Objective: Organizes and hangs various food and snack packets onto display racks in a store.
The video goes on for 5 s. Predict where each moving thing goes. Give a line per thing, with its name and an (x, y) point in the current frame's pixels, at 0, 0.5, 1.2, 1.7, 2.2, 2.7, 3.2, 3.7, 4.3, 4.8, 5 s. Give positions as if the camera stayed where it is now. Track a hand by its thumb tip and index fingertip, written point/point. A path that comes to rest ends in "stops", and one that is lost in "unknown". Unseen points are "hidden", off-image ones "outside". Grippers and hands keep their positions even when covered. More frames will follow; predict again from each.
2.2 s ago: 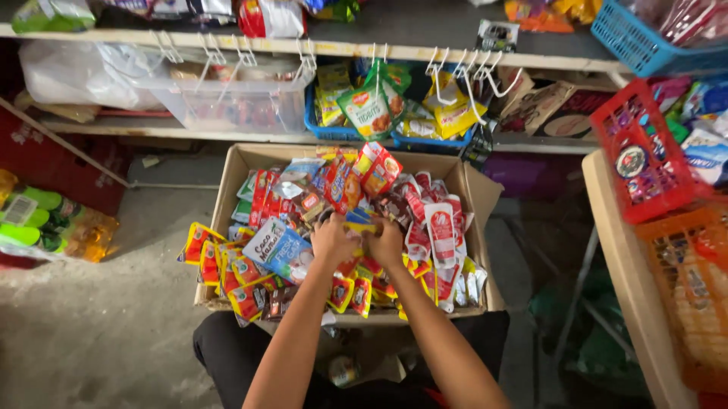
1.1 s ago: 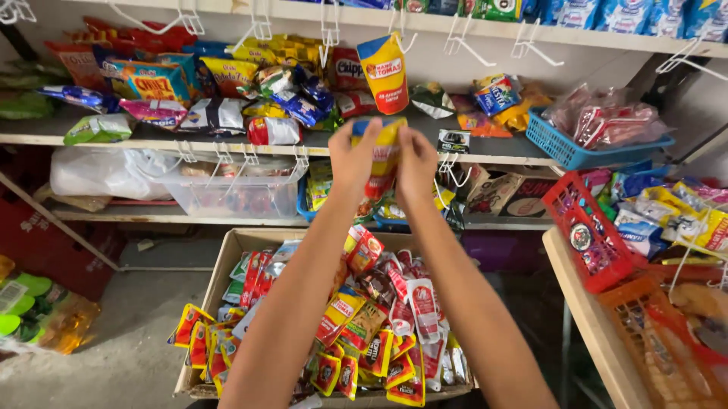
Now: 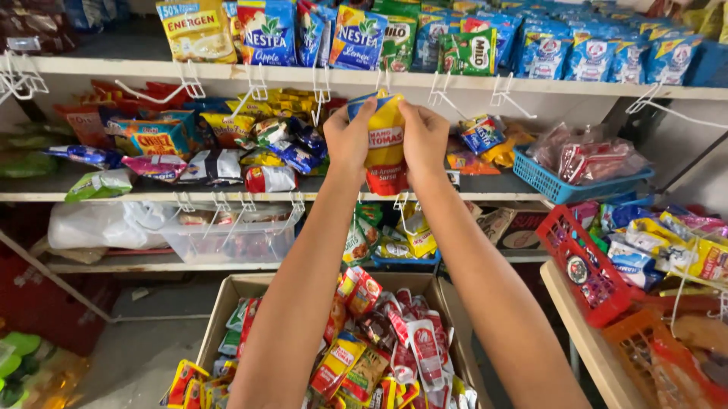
yellow Mang Tomas sauce pouch: (383, 143) (380, 131) (377, 126) (384, 158) (384, 158) (384, 158) (384, 158) (384, 158) hidden hidden hidden
yellow Mang Tomas sauce pouch: (338, 364) (338, 364) (338, 364) (338, 364) (349, 339) (349, 334) (374, 275) (414, 164) (421, 152) (405, 131) (400, 129)
left hand: (371, 102)/(375, 105) (369, 114)/(361, 119) (369, 132)/(355, 123) (354, 238)/(351, 234) (349, 367)/(340, 340) (350, 346)/(334, 334) (370, 252)/(370, 252) (392, 117)/(391, 117) (390, 109)/(391, 110) (382, 123)/(378, 128) (375, 128)/(368, 135)
right hand: (404, 101)/(393, 112) (394, 115)/(396, 118) (386, 127)/(393, 120) (358, 232)/(359, 229) (356, 348)/(364, 330) (358, 336)/(363, 331) (392, 254)/(388, 254) (419, 124)/(416, 119) (418, 103)/(412, 114) (411, 115)/(413, 113) (409, 109)/(410, 109)

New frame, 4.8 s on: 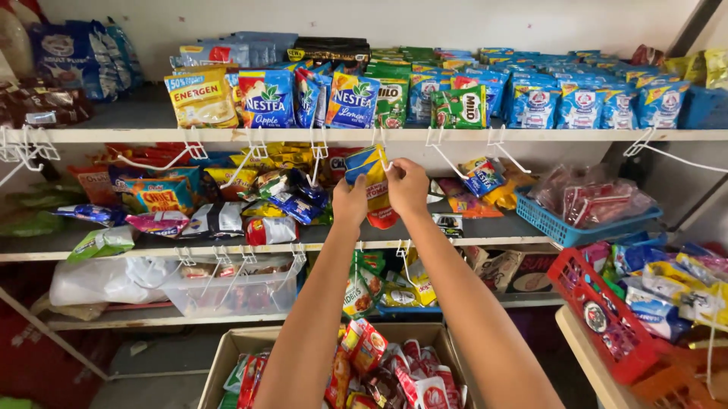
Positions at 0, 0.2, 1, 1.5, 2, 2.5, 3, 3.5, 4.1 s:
blue and white Coco Mama pouch: outside outside outside outside outside outside outside (295, 404) (288, 253)
left hand: (362, 175)/(360, 179) (358, 179)/(353, 185) (346, 304)/(348, 309) outside outside outside outside (305, 383)/(303, 379) (284, 219)/(279, 218)
right hand: (388, 167)/(390, 166) (386, 162)/(387, 162) (372, 291)/(371, 277) outside outside outside outside (327, 387)/(325, 376) (316, 211)/(311, 216)

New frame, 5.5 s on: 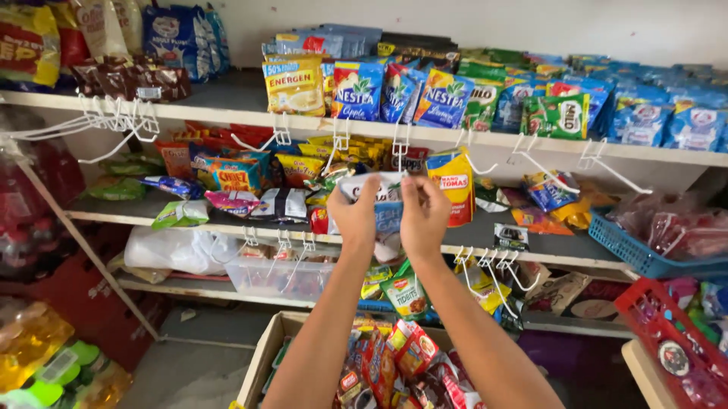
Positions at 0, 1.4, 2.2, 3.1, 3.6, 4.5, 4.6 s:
blue and white Coco Mama pouch: (381, 212) (386, 221) (385, 193) (389, 184) stops
left hand: (372, 177)/(368, 182) (376, 181)/(373, 185) (380, 159)/(363, 165) (355, 246)/(356, 246) (344, 384)/(341, 381) (326, 366)/(331, 356) (326, 363)/(329, 359)
right hand: (403, 183)/(400, 188) (404, 181)/(401, 181) (406, 158)/(406, 159) (383, 245)/(383, 238) outside/(368, 405) outside outside

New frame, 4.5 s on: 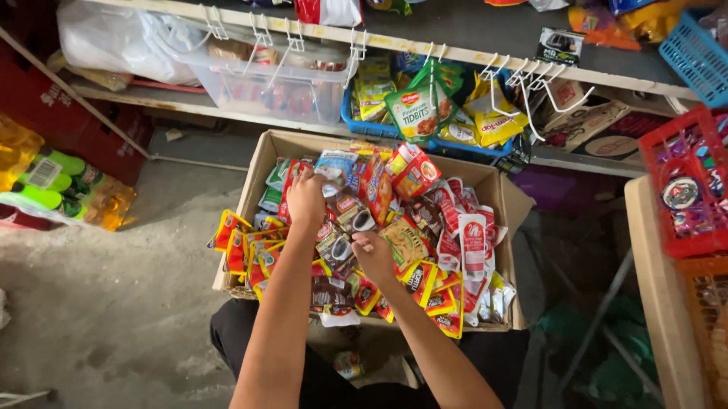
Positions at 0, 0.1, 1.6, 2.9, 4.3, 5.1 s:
blue and white Coco Mama pouch: (333, 170) (332, 172) (344, 180) outside outside outside
left hand: (322, 189)/(328, 180) (322, 186)/(326, 183) (338, 146)/(335, 142) outside (371, 149)/(363, 131) (366, 295)/(366, 283)
right hand: (353, 243)/(353, 235) (354, 240)/(355, 232) (377, 148)/(372, 147) outside (418, 168)/(416, 156) (379, 306)/(378, 292)

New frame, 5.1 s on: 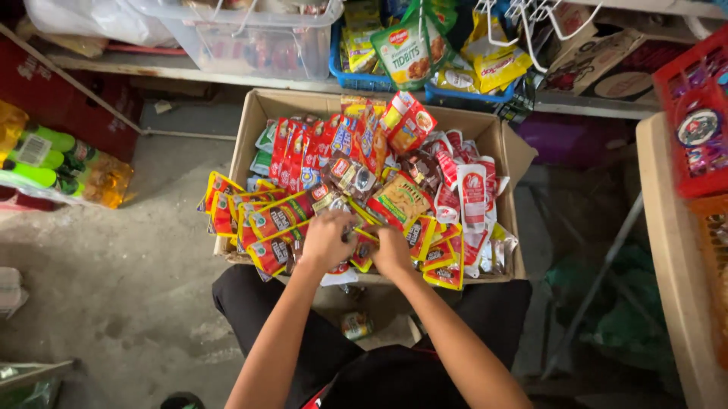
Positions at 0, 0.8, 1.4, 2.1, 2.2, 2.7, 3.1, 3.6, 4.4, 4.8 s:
red and yellow Datu Puti sachet: (364, 244) (417, 197) (397, 139) (322, 74) (325, 70) (331, 31) (339, 38) (336, 11) stops
red and yellow Datu Puti sachet: hidden hidden hidden hidden hidden hidden hidden (382, 238) (389, 246) (413, 211)
left hand: (352, 230)/(351, 219) (422, 188)/(422, 191) (396, 117)/(398, 118) (296, 24)/(299, 28) (299, 20)/(304, 27) outside (327, 4)/outside (340, 89)/(339, 84) (392, 234)/(396, 226) (404, 212)/(398, 208)
right hand: (367, 242)/(366, 228) (453, 188)/(446, 179) (425, 112)/(423, 110) (316, 15)/(320, 22) (319, 14)/(324, 18) outside/(336, 1) (337, 15)/outside (351, 95)/(344, 79) (399, 244)/(404, 236) (415, 208)/(418, 204)

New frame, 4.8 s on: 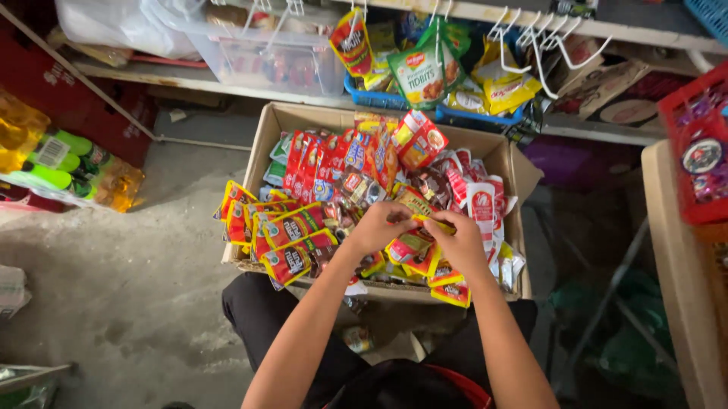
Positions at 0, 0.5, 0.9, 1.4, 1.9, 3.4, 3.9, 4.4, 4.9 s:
red and yellow Datu Puti sachet: (425, 226) (400, 166) (365, 170) (332, 80) (333, 74) (358, 19) (365, 44) stops
left hand: (416, 228)/(410, 224) (392, 194)/(402, 182) (364, 151)/(347, 125) (326, 50)/(329, 48) (326, 49)/(330, 48) (347, 73)/(346, 74) (412, 190)/(409, 182) (436, 284)/(445, 256) (447, 299)/(458, 275)
right hand: (427, 224)/(429, 220) (407, 184)/(403, 177) (385, 149)/(382, 150) (342, 47)/(344, 35) (340, 42)/(339, 34) (376, 50)/(371, 29) (421, 178)/(419, 174) (457, 259)/(461, 250) (473, 264)/(488, 253)

